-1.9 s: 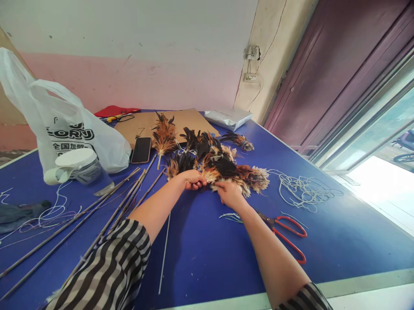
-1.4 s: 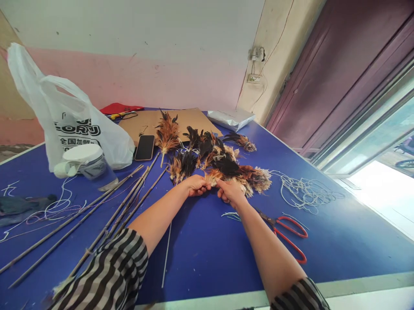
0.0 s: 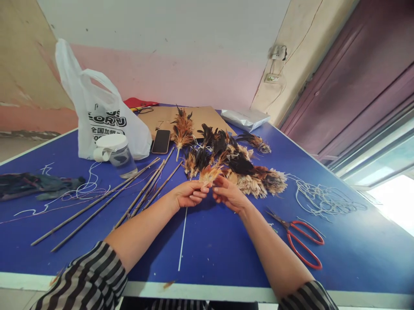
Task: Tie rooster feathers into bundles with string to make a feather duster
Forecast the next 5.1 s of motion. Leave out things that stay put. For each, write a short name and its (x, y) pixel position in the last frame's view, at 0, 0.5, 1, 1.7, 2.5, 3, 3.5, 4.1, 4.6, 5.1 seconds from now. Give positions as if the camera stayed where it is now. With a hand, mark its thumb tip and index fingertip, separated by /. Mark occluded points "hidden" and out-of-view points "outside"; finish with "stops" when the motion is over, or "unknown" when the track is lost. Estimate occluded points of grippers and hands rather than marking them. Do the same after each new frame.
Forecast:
small bunch of orange-brown rooster feathers: (210, 174) (193, 172) (186, 169) (206, 194) (203, 190) (201, 188) (193, 175) (203, 182) stops
left hand: (207, 187)/(209, 186) (196, 182)/(198, 183) (192, 179)/(194, 179) (209, 198)/(212, 204) (207, 197)/(210, 199) (207, 199)/(205, 202) (202, 187)/(202, 191) (209, 192)/(208, 200) stops
right hand: (214, 190)/(212, 178) (214, 190)/(214, 191) (221, 189)/(223, 192) (213, 200)/(208, 203) (213, 198)/(206, 196) (211, 197)/(204, 193) (211, 192)/(212, 195) (209, 191)/(208, 194) (210, 191)/(211, 195) (212, 189)/(214, 192)

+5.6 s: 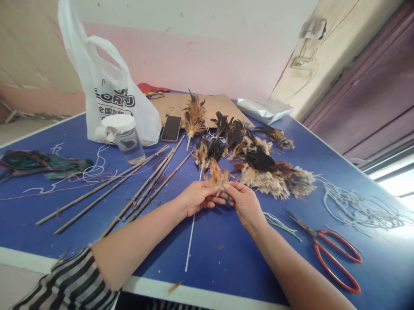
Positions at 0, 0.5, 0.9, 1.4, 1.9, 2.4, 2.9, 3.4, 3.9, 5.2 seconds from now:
small bunch of orange-brown rooster feathers: (217, 177) (218, 177) (216, 179) (216, 179) (221, 181) (230, 186) (232, 196) (232, 198) (227, 194) (216, 181)
left hand: (223, 187)/(226, 188) (223, 188)/(220, 193) (223, 187)/(225, 188) (222, 190)/(228, 192) (228, 192)/(222, 200) (231, 201)/(226, 209) (226, 195)/(231, 205) (228, 204)/(233, 213) (228, 202)/(231, 208) (223, 190)/(225, 193)
right hand: (225, 184)/(223, 187) (226, 185)/(225, 192) (219, 189)/(220, 195) (222, 191)/(223, 193) (220, 197)/(219, 197) (222, 191)/(223, 193) (228, 192)/(228, 196) (227, 197)/(229, 202) (224, 192)/(222, 193) (231, 188)/(233, 186)

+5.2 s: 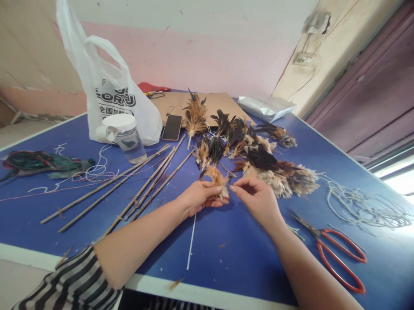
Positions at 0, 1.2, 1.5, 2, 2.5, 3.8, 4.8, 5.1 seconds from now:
small bunch of orange-brown rooster feathers: (217, 180) (217, 179) (213, 176) (213, 175) (209, 170) (220, 176) (227, 187) (231, 205)
left hand: (225, 189)/(227, 192) (225, 187)/(228, 190) (222, 184)/(225, 187) (222, 185)/(224, 185) (216, 180)/(220, 180) (227, 189)/(227, 191) (234, 201)/(233, 207) (234, 219)/(233, 227)
right hand: (232, 187)/(234, 185) (223, 196)/(227, 172) (229, 192)/(226, 186) (227, 191)/(222, 189) (215, 199)/(213, 202) (228, 190)/(225, 185) (239, 178)/(231, 187) (226, 202)/(225, 205)

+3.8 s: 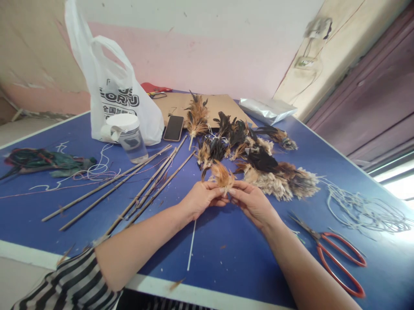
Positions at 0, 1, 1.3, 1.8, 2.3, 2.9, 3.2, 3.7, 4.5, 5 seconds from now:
small bunch of orange-brown rooster feathers: (222, 177) (229, 188) (232, 206) (236, 207) (206, 168) (222, 180) (222, 181) (217, 175) (216, 174) (216, 182)
left hand: (228, 190)/(229, 193) (236, 203)/(234, 208) (236, 221)/(234, 228) (234, 217)/(232, 225) (213, 178)/(216, 177) (229, 189)/(232, 193) (231, 193)/(232, 197) (228, 187)/(229, 187) (226, 186)/(231, 185) (228, 189)/(236, 185)
right hand: (229, 191)/(227, 187) (241, 180)/(232, 188) (228, 203)/(227, 207) (235, 189)/(236, 193) (259, 173)/(257, 176) (230, 185)/(232, 189) (228, 187)/(231, 188) (229, 188)/(230, 190) (225, 190)/(223, 194) (229, 191)/(230, 192)

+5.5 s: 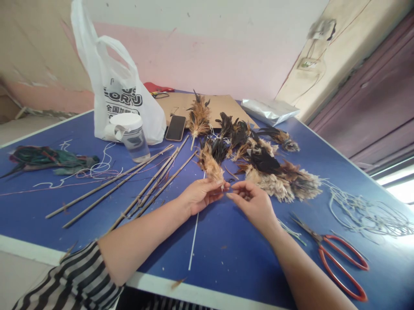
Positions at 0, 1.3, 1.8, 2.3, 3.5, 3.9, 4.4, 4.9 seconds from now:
small bunch of orange-brown rooster feathers: (213, 169) (230, 182) (231, 184) (233, 183) (216, 173) (224, 181) (231, 184) (239, 201)
left hand: (224, 183)/(225, 183) (235, 198)/(233, 200) (230, 195)/(233, 198) (232, 197)/(231, 199) (225, 187)/(227, 187) (231, 194)/(234, 197) (232, 191)/(232, 195) (242, 214)/(234, 222)
right hand: (228, 194)/(231, 192) (230, 191)/(233, 198) (232, 192)/(236, 197) (231, 190)/(234, 193) (229, 194)/(237, 176) (228, 194)/(235, 178) (233, 192)/(232, 194) (231, 208)/(229, 203)

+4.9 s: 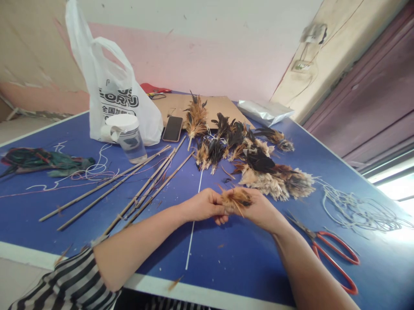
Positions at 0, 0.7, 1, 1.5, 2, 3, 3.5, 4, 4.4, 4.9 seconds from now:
small bunch of orange-brown rooster feathers: (235, 200) (237, 191) (234, 193) (218, 177) (225, 177) (233, 188) (230, 183) (228, 182) stops
left hand: (238, 212)/(230, 221) (232, 204)/(235, 199) (227, 205)/(230, 207) (223, 187)/(226, 189) (227, 192)/(232, 197) (228, 195)/(235, 204) (230, 199)/(230, 205) (228, 194)/(230, 198) (229, 197)/(230, 201) (228, 192)/(228, 197)
right hand: (227, 207)/(225, 203) (230, 195)/(231, 198) (224, 197)/(228, 197) (229, 190)/(236, 177) (226, 195)/(233, 179) (232, 190)/(229, 188) (230, 192)/(228, 191) (234, 191)/(235, 194) (229, 192)/(230, 193) (232, 186)/(231, 188)

